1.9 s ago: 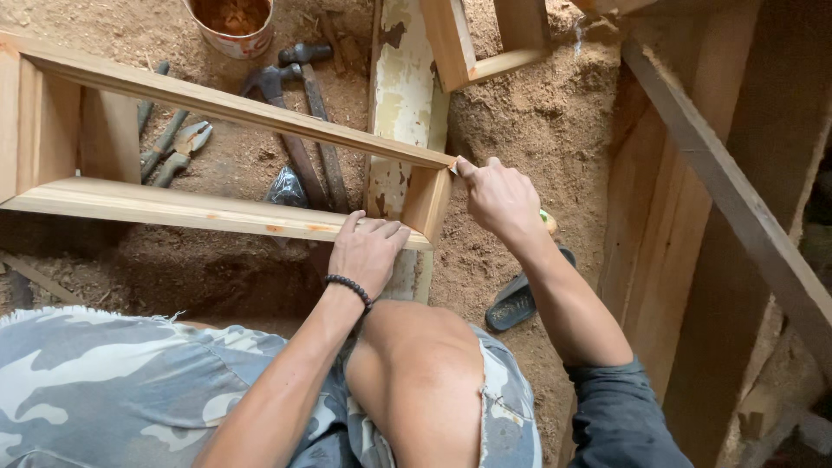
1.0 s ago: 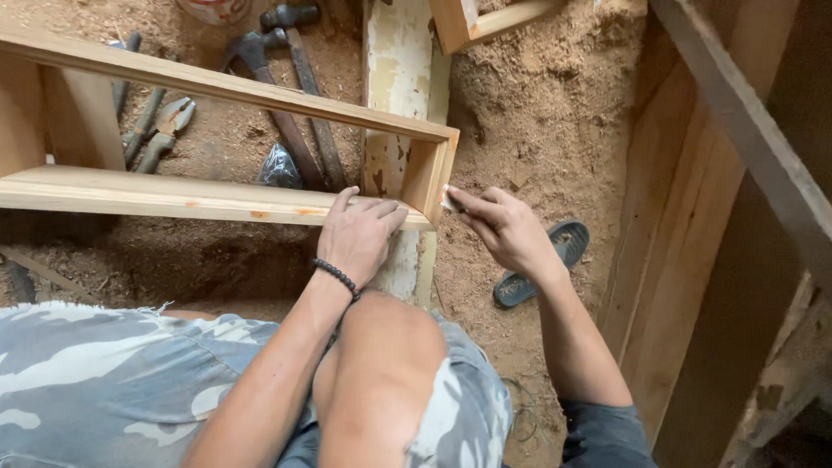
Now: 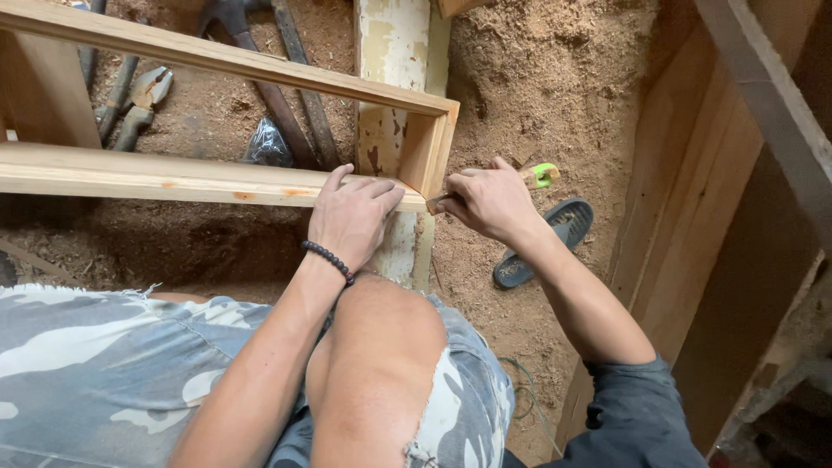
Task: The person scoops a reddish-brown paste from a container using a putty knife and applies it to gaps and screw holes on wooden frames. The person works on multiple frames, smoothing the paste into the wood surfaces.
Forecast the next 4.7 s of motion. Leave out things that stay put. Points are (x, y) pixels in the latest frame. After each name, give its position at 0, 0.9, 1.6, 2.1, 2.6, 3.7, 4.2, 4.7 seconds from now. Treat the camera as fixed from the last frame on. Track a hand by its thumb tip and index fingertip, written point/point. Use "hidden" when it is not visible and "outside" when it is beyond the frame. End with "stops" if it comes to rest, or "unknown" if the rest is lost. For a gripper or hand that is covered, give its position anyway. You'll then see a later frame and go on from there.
short rectangular wooden frame: (214, 117) (213, 115) (206, 110) (207, 111) (199, 119) (145, 181) (126, 161) (216, 133)
putty knife with green-tipped handle: (494, 187) (499, 184) (500, 189) (500, 197) (514, 194) (321, 180) (310, 175) (317, 179)
left hand: (394, 214)/(401, 203) (391, 212)/(402, 205) (394, 209)/(401, 205) (394, 210)/(400, 207) (402, 218)/(406, 196) outside outside (114, 192)/(151, 167)
right hand: (439, 213)/(459, 205) (445, 208)/(462, 198) (446, 207)/(459, 200) (442, 213)/(461, 207) (459, 192)/(473, 184) (309, 210)/(297, 167) (295, 197)/(292, 157) (313, 215)/(276, 176)

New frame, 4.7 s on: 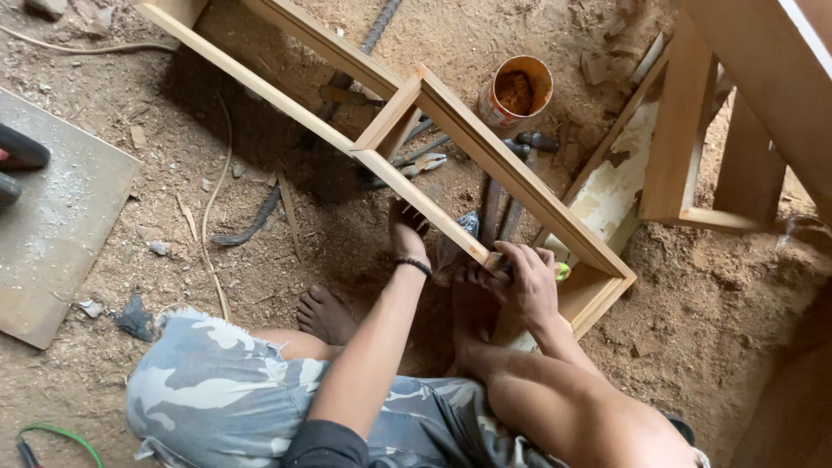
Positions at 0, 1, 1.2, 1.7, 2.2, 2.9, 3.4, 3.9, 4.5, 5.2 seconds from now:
short rectangular wooden frame: (487, 208) (556, 248) (607, 218) (658, 206) (815, 242) (758, 238) (699, 272) outside stops
putty knife with green-tipped handle: (517, 268) (600, 198) (621, 186) (659, 200) (782, 232) (712, 223) (638, 224) (569, 128) (545, 105) (538, 295)
tub of reddish-brown paste: (516, 92) (516, 92) (516, 92) (516, 92) (516, 92) (516, 92) (516, 92) (516, 92) (528, 96) (434, 176)
left hand: (394, 205)/(409, 202) (441, 174)/(449, 198) (459, 169)/(463, 183) (462, 159)/(461, 174) (541, 101)/(506, 126) (477, 148)/(451, 162) (448, 189)/(436, 185) (509, 202)/(511, 180) (523, 206)/(529, 204) (366, 214)/(413, 178)
right hand: (491, 289)/(498, 250) (568, 222)/(574, 196) (580, 209)/(597, 179) (625, 211)/(647, 184) (755, 220)/(750, 223) (673, 224)/(690, 232) (622, 227)/(620, 203) (543, 153)/(546, 121) (533, 121)/(548, 117) (499, 305)/(519, 288)

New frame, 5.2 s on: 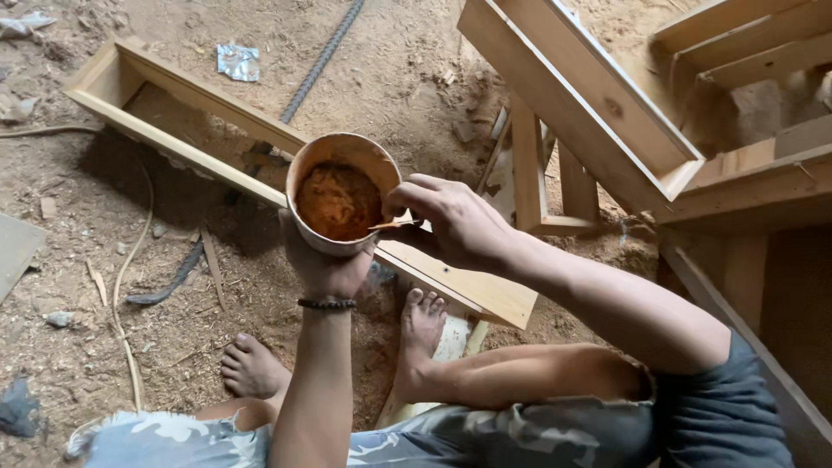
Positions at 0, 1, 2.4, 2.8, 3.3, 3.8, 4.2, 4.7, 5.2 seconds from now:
putty knife with green-tipped handle: (410, 224) (403, 263) (398, 241) (405, 274) (417, 214) (409, 244) (406, 246) (393, 270) (405, 262)
tub of reddish-brown paste: (342, 192) (313, 260) (296, 228) (286, 226) (327, 236) (324, 232) (321, 239) (318, 284) (374, 271)
left hand: (285, 209)/(324, 191) (245, 266)/(273, 206) (232, 255)/(266, 215) (200, 254)/(226, 198) (254, 241)/(283, 192) (251, 245)/(280, 194) (246, 247)/(283, 196) (264, 246)/(340, 217) (323, 242)/(384, 230)
right hand: (385, 237)/(396, 220) (444, 276)/(395, 234) (441, 254)/(392, 254) (444, 288)/(412, 278) (432, 238)/(427, 215) (449, 263)/(403, 233) (459, 261)/(406, 236) (439, 317)/(414, 274) (425, 292)/(430, 276)

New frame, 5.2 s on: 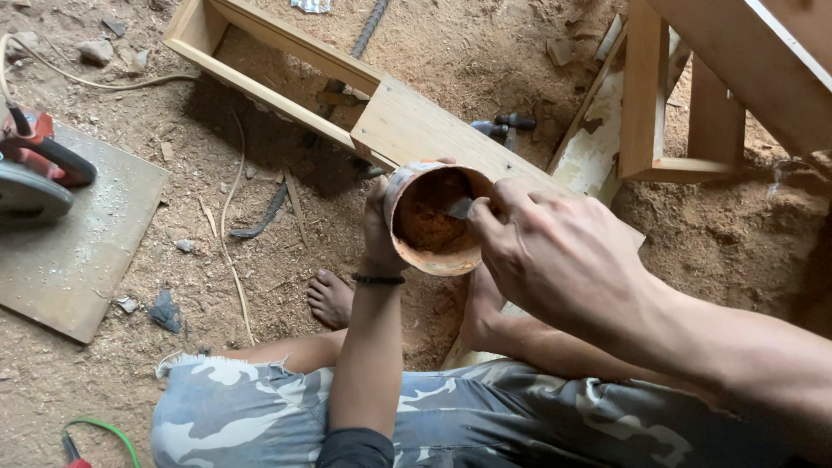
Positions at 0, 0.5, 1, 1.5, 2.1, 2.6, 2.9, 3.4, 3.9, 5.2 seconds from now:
putty knife with green-tipped handle: (468, 209) (463, 209) (455, 204) (447, 196) (454, 190) (561, 193) (563, 194) (534, 185) (534, 180) (546, 214)
tub of reddish-brown paste: (438, 217) (436, 217) (437, 204) (440, 194) (402, 168) (379, 171) (399, 171) (404, 161) (400, 171) (405, 175)
left hand: (383, 184)/(450, 171) (383, 187)/(447, 171) (378, 179)/(436, 165) (377, 174)/(433, 157) (338, 175)/(385, 146) (316, 193)/(350, 161) (336, 188)/(369, 156) (354, 173)/(379, 143) stops
right hand: (489, 245)/(497, 226) (482, 228)/(488, 221) (484, 226)/(468, 204) (477, 227)/(465, 202) (497, 224)/(485, 186) (568, 229)/(562, 190) (572, 225)/(557, 194) (549, 215)/(525, 186) (557, 202)/(538, 190) (554, 234)/(554, 235)

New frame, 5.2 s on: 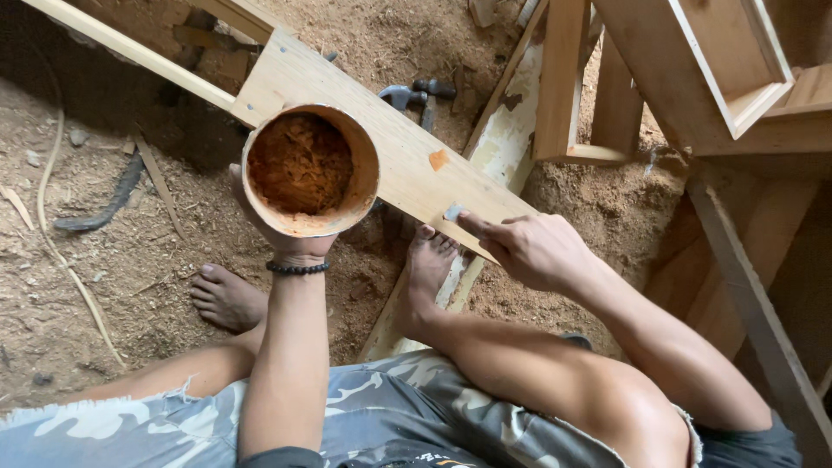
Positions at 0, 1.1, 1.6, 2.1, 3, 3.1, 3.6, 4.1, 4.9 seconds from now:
putty knife with green-tipped handle: (474, 224) (471, 227) (489, 242) (480, 243) (492, 239) (539, 254) (611, 272) (486, 223) (482, 222)
tub of reddish-brown paste: (309, 170) (314, 159) (315, 151) (316, 146) (319, 149) (307, 146) (131, 169) (130, 177) (163, 168)
left hand: (230, 169)/(268, 127) (231, 174)/(270, 128) (229, 167)/(270, 124) (229, 162)/(267, 120) (241, 158)/(274, 124) (233, 179)/(275, 125) (144, 197)/(166, 109) (123, 218)/(155, 126) (141, 204)/(168, 149)
right hand: (484, 249)/(482, 245) (479, 253)/(459, 223) (498, 260)/(486, 246) (485, 268)/(488, 268) (498, 249)/(499, 255) (522, 252)/(529, 255) (605, 269)/(591, 228) (488, 240)/(464, 217) (484, 250)/(481, 235)

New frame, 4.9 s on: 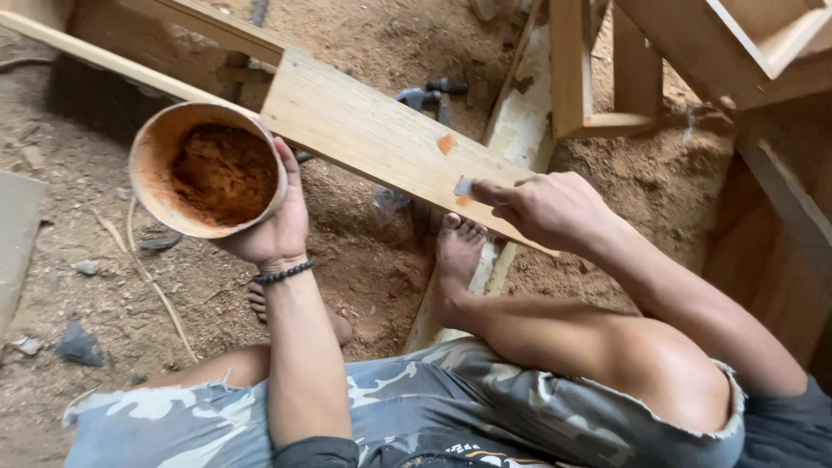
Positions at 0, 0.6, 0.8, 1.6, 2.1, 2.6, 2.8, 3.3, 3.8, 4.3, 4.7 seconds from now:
short rectangular wooden frame: (416, 149) (416, 149) (426, 158) (436, 123) (390, 148) (387, 137) (392, 139) (406, 152) (405, 133) stops
putty knife with green-tipped handle: (491, 192) (489, 199) (504, 216) (545, 155) (498, 144) (503, 142) (464, 208) (441, 210) (461, 175) (475, 113) (506, 108)
tub of reddish-brown paste: (209, 170) (233, 175) (230, 177) (275, 176) (252, 189) (261, 183) (257, 184) (239, 202) (240, 194) (240, 194) (259, 191)
left hand: (195, 201)/(213, 155) (191, 215)/(218, 167) (192, 218)/(217, 170) (241, 206)/(262, 174) (229, 222)/(242, 180) (239, 216)/(253, 173) (236, 222)/(250, 179) (223, 234)/(245, 195) (219, 228)/(243, 184) (219, 218)/(244, 178) (243, 205)/(262, 169)
right hand: (496, 218)/(494, 206) (457, 234)/(466, 183) (476, 233)/(482, 195) (536, 162)/(531, 125) (486, 163)/(489, 132) (480, 144)/(492, 104) (458, 221)/(438, 186) (430, 210)/(421, 187) (445, 190)/(456, 176) (450, 157)/(446, 147) (486, 117)/(487, 102)

